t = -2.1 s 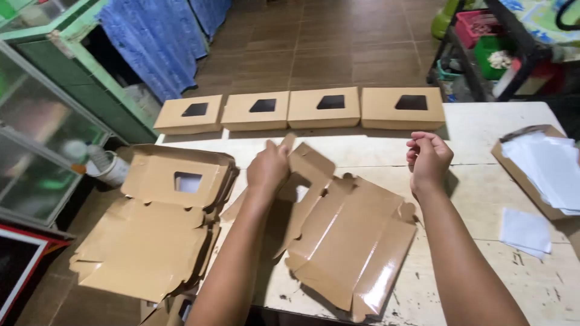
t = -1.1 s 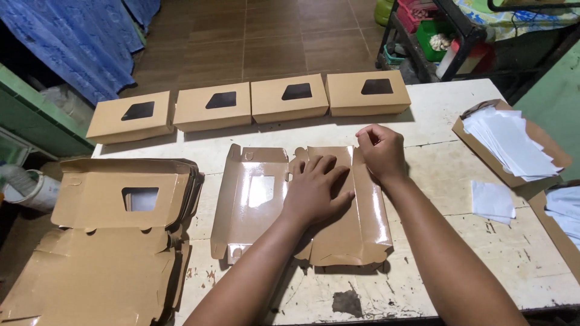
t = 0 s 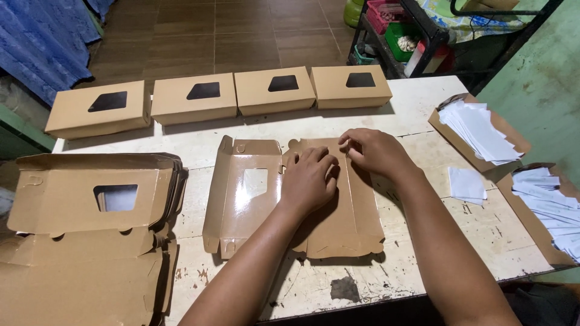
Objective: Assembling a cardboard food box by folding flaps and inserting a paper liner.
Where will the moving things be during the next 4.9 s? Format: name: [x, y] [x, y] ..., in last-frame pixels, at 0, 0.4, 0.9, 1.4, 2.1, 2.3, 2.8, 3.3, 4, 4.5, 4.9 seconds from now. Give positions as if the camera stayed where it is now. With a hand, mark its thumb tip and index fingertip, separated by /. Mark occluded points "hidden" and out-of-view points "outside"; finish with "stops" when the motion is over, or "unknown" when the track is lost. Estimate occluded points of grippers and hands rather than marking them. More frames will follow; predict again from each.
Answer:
brown cardboard food box blank with window: [295, 198] [307, 188] [308, 189] [309, 191] [310, 190] [316, 195] [329, 195] [328, 196] [327, 194] [324, 200] [329, 218]
left hand: [329, 178]/[335, 166] [309, 166]/[307, 150] [303, 161]/[307, 154] [300, 160]/[308, 153] [302, 161]/[308, 151] [313, 169]/[320, 150] [315, 166]/[309, 146] [315, 165]/[310, 146] [315, 164]/[311, 146] [313, 168]/[306, 148] [315, 174]/[322, 142]
right hand: [350, 151]/[341, 145] [365, 146]/[354, 131] [353, 137]/[353, 140] [331, 158]/[350, 168] [336, 158]/[328, 150] [347, 153]/[337, 141] [357, 152]/[348, 139] [339, 162]/[345, 170] [349, 152]/[340, 136] [370, 145]/[364, 136] [350, 154]/[348, 147]

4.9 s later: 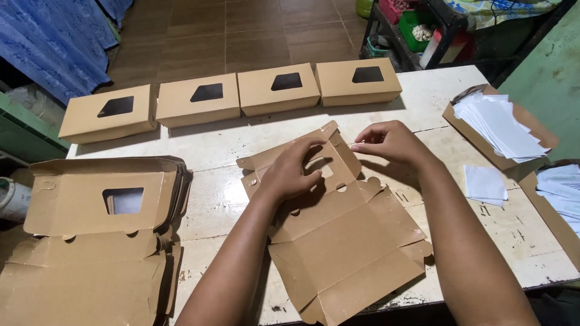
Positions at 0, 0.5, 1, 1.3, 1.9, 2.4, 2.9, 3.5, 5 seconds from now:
left hand: [319, 174]/[326, 141] [317, 175]/[324, 137] [318, 174]/[327, 137] [318, 173]/[327, 138] [321, 171]/[333, 143] [324, 171]/[334, 158] [327, 175]/[336, 167] [280, 141]/[269, 120] [283, 151]/[294, 141]
right hand: [355, 153]/[354, 145] [337, 168]/[334, 152] [332, 166]/[327, 147] [350, 155]/[335, 132] [345, 142]/[340, 137] [337, 151]/[333, 146] [343, 151]/[336, 136] [365, 142]/[354, 135] [366, 143]/[360, 138]

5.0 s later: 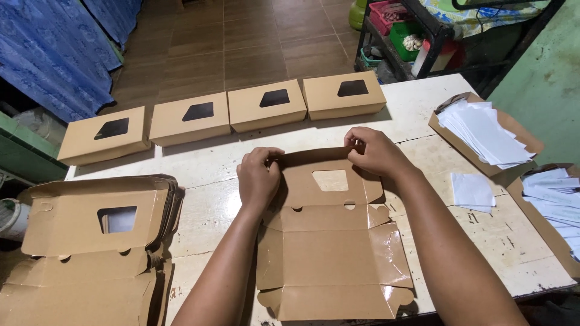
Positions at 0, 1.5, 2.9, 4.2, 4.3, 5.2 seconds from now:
brown cardboard food box blank with window: [328, 226] [330, 229] [328, 210] [343, 204] stops
left hand: [273, 165]/[283, 155] [282, 162]/[282, 143] [295, 194]/[304, 163] [305, 196]/[316, 161] [306, 204]/[316, 167] [279, 170]/[284, 143]
right hand: [353, 154]/[347, 149] [335, 163]/[332, 157] [313, 193]/[319, 163] [326, 201]/[319, 172] [321, 201]/[320, 173] [314, 209]/[314, 197]

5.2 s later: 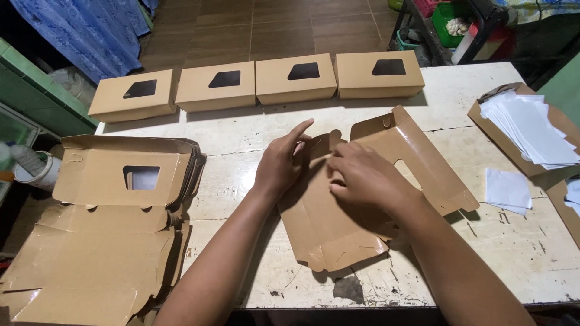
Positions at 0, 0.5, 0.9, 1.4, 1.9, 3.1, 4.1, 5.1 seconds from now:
brown cardboard food box blank with window: [367, 188] [373, 183] [380, 182] [379, 180] [382, 183] [376, 180] [367, 164] [348, 168]
left hand: [302, 147]/[311, 120] [291, 151]/[289, 111] [300, 163]/[309, 120] [290, 147]/[285, 110] [306, 142]/[281, 102] [292, 151]/[298, 150] [326, 169]/[321, 121] [298, 131]/[291, 111]
right hand: [334, 190]/[335, 178] [319, 208]/[322, 158] [322, 201]/[331, 156] [325, 216]/[323, 161] [320, 213]/[321, 162] [361, 179]/[362, 156] [362, 186]/[352, 167] [327, 185]/[343, 135]

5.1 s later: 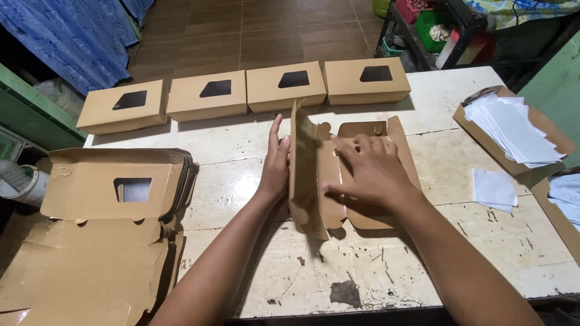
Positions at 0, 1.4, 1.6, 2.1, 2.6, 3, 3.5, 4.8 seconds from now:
brown cardboard food box blank with window: [340, 174] [377, 169] [366, 178] [349, 209] [333, 227] [338, 228] [338, 226] [375, 174]
left hand: [290, 139]/[282, 119] [323, 167]/[322, 127] [296, 146]/[288, 116] [223, 125]/[229, 104] [300, 170]/[313, 139] [299, 165]/[307, 151] [293, 159]/[300, 150] [307, 164]/[331, 150]
right hand: [320, 191]/[334, 141] [356, 140]/[363, 152] [363, 134]/[366, 157] [336, 209]/[315, 211] [326, 264]/[317, 246] [347, 198]/[348, 168] [345, 209]/[337, 174] [341, 209]/[348, 186]

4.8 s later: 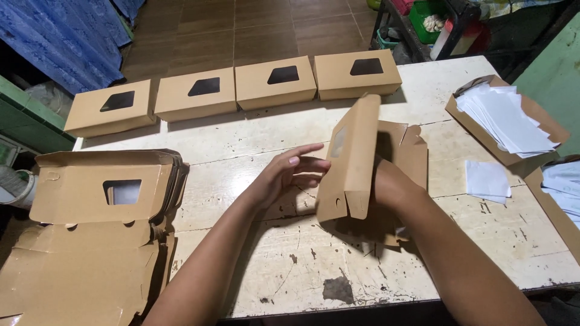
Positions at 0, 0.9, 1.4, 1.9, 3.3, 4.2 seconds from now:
brown cardboard food box blank with window: [367, 168] [336, 176] [297, 187] [300, 187] [286, 187] [288, 184]
left hand: [297, 159]/[323, 145] [272, 156]/[259, 118] [317, 144]/[323, 126] [328, 166]/[329, 144] [332, 152]/[336, 149] [338, 152]/[344, 151]
right hand: [334, 204]/[341, 181] [325, 202]/[324, 181] [310, 193]/[321, 185] [350, 144]/[361, 149] [353, 136]/[350, 147] [344, 148]/[357, 150]

